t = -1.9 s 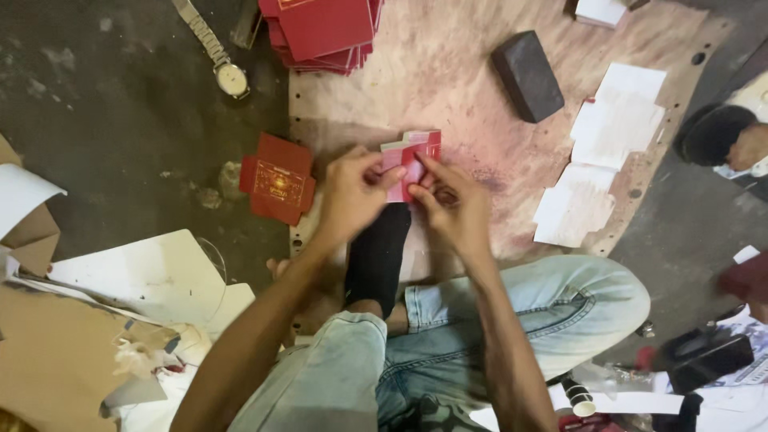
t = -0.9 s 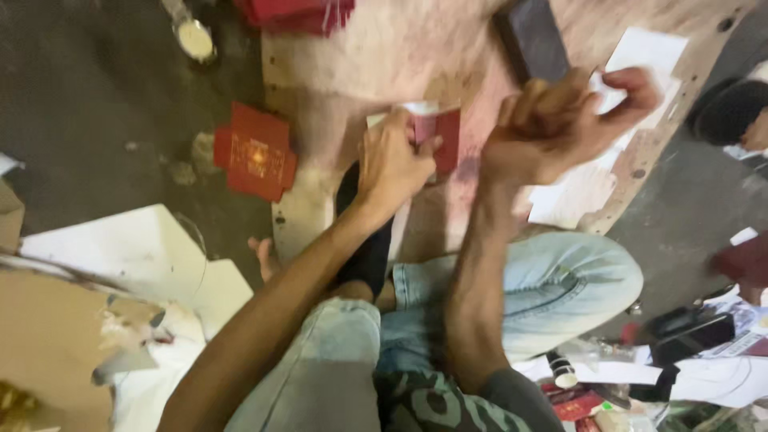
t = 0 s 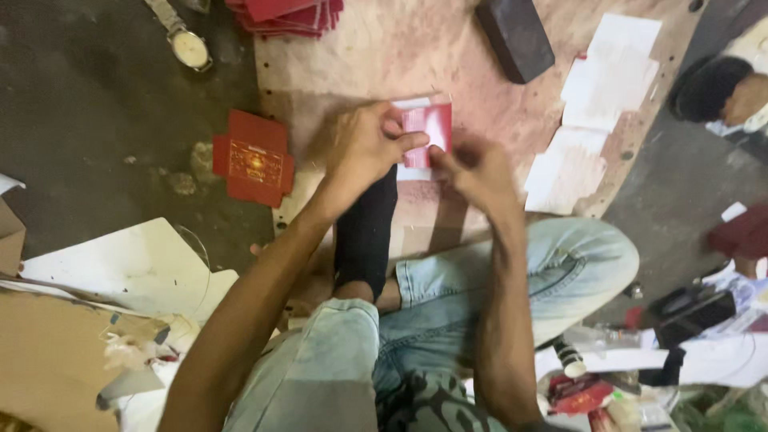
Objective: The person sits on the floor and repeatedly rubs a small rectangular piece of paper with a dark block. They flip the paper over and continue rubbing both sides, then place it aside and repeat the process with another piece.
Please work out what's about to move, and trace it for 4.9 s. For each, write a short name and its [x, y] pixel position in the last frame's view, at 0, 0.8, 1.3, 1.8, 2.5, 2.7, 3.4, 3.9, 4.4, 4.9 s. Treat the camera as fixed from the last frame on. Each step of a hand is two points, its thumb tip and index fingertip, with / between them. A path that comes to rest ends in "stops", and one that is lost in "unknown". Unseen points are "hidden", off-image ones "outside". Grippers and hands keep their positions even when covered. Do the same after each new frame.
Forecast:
dark rectangular block: [516, 36] [516, 36] [513, 12] [459, 122] [425, 129] [478, 67] [509, 56] stops
bundle of folded red-and-white box blanks: [420, 138] [413, 135] [412, 137] [397, 136] [400, 132] [408, 142] outside outside stops
red printed box blank: [253, 158] [253, 158] [253, 158] [253, 158] [253, 158] [253, 158] [253, 158] [253, 158] [270, 158] [276, 169]
bundle of red printed box blanks with white backs: hidden hidden hidden hidden outside outside outside outside [422, 72] [408, 116]
left hand: [418, 138]/[399, 121] [413, 212]/[430, 148] [416, 208]/[427, 149] [406, 202]/[407, 161] [397, 188]/[390, 136] [418, 178]/[387, 122] [273, 56]/[247, 26] [334, 59]/outside [282, 161]/[220, 132] [300, 168]/[273, 154]
right hand: [420, 154]/[425, 152] [470, 69]/[489, 55] [466, 32]/outside [442, 118]/[479, 95] [431, 129]/[442, 101] [461, 111]/[483, 85] outside outside [435, 91]/[448, 60] [428, 137]/[450, 115]

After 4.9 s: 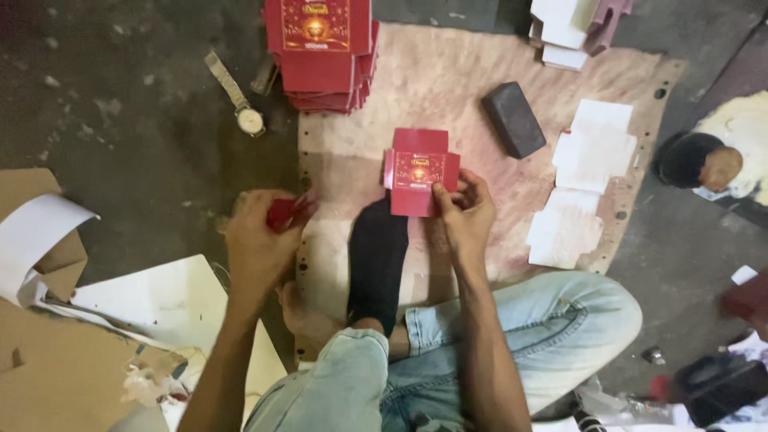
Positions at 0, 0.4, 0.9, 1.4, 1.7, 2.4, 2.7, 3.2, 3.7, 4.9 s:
red printed box blank: [292, 212] [422, 169] [422, 167] hidden hidden hidden hidden hidden hidden hidden
bundle of red printed box blanks with white backs: [420, 172] [441, 162] [433, 169] [427, 184] [420, 187] [417, 189] [411, 198] [388, 228] [386, 229] [408, 196]
left hand: [313, 212]/[290, 197] [404, 182]/[421, 151] [414, 173]/[381, 146] [415, 189]/[414, 159] [406, 191]/[415, 164] [406, 202]/[410, 177] [395, 216]/[401, 180] [352, 242]/[380, 219] [350, 244]/[373, 224] [416, 196]/[413, 183]
right hand: [438, 190]/[459, 170] [425, 214]/[439, 171] [445, 186]/[467, 179] [440, 190]/[468, 159] [437, 198]/[478, 168] [429, 207]/[466, 159] [421, 207]/[451, 163] [413, 238]/[430, 199] [413, 249]/[424, 201] [405, 218]/[414, 190]

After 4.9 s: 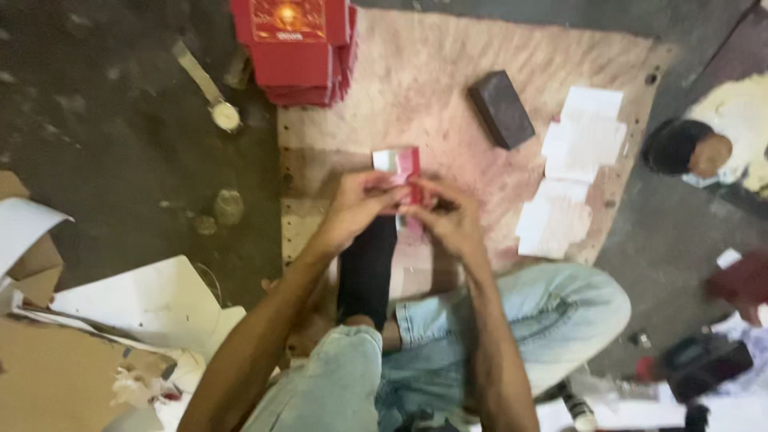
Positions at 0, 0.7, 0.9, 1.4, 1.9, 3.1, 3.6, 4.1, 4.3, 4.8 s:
dark rectangular block: [502, 109] [502, 109] [502, 109] [502, 109] [502, 109] [502, 109] [492, 106] [432, 162] [426, 170] [434, 161]
left hand: [406, 187]/[404, 172] [411, 236]/[436, 192] [412, 232]/[432, 194] [408, 232]/[435, 196] [414, 284]/[434, 233] [424, 229]/[446, 163] [419, 230]/[423, 164] [402, 234]/[388, 163] [401, 231]/[381, 156] [406, 224]/[383, 166]
right hand: [396, 211]/[404, 180] [446, 192]/[445, 177] [491, 132]/[481, 113] [581, 205]/[573, 180] [446, 113]/[442, 101] [462, 178]/[500, 135] [464, 116]/[503, 89] [420, 170]/[443, 141] [420, 178]/[444, 146] [428, 174]/[432, 143]

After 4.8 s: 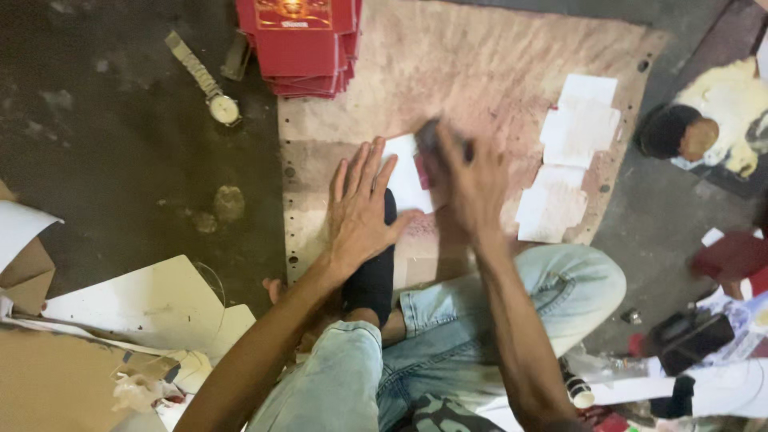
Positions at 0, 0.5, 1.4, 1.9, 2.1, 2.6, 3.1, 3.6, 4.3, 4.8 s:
dark rectangular block: [439, 150] [507, 81] stops
bundle of red printed box blanks with white backs: [408, 174] [405, 193] [385, 207] [388, 206] [415, 175] [407, 167] [380, 178] [409, 161] [400, 164] [410, 170]
left hand: [415, 213]/[391, 155] [405, 192]/[418, 172] [354, 238]/[367, 207] [356, 236]/[378, 206] [386, 217]/[401, 182] [398, 188]/[391, 164] [374, 185]/[380, 178] [424, 176]/[408, 150] [423, 169]/[403, 140] [421, 175]/[403, 139]
right hand: [435, 163]/[441, 131] [413, 198]/[418, 167] [413, 240]/[414, 171] [413, 210]/[428, 181] [442, 184]/[448, 178] [420, 192]/[422, 171] [385, 204]/[389, 174] [443, 188]/[435, 152] [456, 94]/[458, 91] [597, 170]/[573, 163]

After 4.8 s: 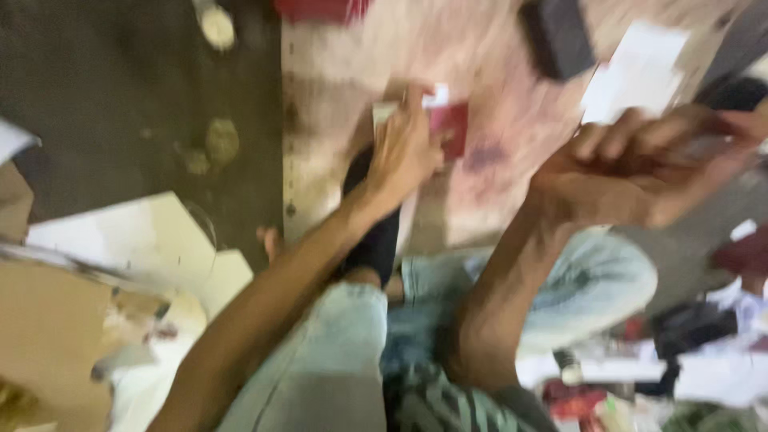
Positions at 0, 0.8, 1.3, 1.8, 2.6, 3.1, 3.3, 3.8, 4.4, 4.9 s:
dark rectangular block: [558, 36] [558, 36] [558, 36] [533, 65] [485, 96] [516, 59] [564, 35] stops
bundle of red printed box blanks with white backs: [430, 128] [424, 122] [422, 122] [425, 124] [418, 123] [421, 124] [421, 124] [423, 137] [396, 172] [439, 140]
left hand: [441, 135]/[426, 91] [419, 206]/[448, 146] [424, 203]/[448, 140] [429, 196]/[437, 142] [413, 189]/[423, 138] [424, 179]/[414, 128] [453, 160]/[429, 99] [410, 143]/[403, 118] [359, 191]/[397, 163] [395, 178]/[420, 142]
right hand: [661, 147]/[629, 136] [453, 145]/[472, 129] [519, 95]/[539, 95] [518, 61]/[559, 40] [476, 96]/[490, 84] [497, 92]/[523, 61] [481, 126]/[502, 95] [450, 166]/[488, 117] [422, 213]/[436, 129] [474, 148]/[486, 148]

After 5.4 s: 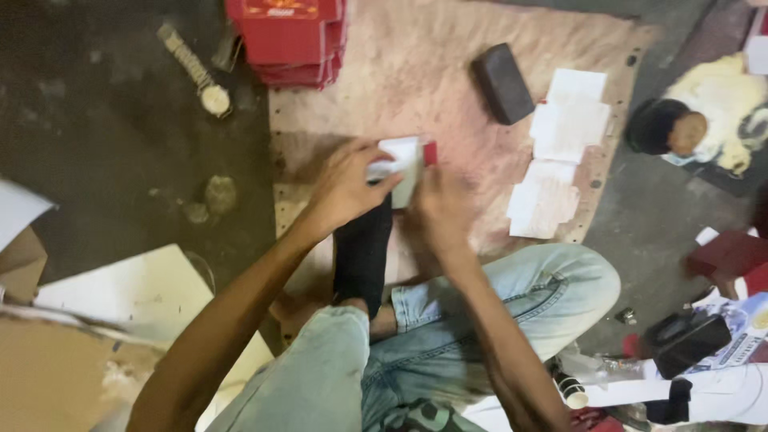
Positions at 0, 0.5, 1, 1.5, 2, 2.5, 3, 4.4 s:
dark rectangular block: [503, 84] [503, 84] [503, 84] [503, 84] [503, 84] [503, 84] [503, 84] [432, 155]
bundle of red printed box blanks with white backs: [402, 168] [381, 176] [402, 161] [404, 169] [407, 168] [414, 171] [403, 168] [391, 165]
left hand: [399, 185]/[392, 161] [374, 182]/[382, 170] [414, 175]/[399, 168] [415, 175]/[401, 165] [419, 170]/[398, 156] [417, 174]/[398, 159] [401, 236]/[419, 180] [405, 231]/[406, 187]
right hand: [423, 186]/[429, 166] [386, 202]/[389, 172] [443, 198]/[434, 150] [457, 70]/[478, 44] [459, 138]/[479, 124] [430, 170]/[435, 163] [433, 174]/[450, 162] [441, 149]/[471, 128]

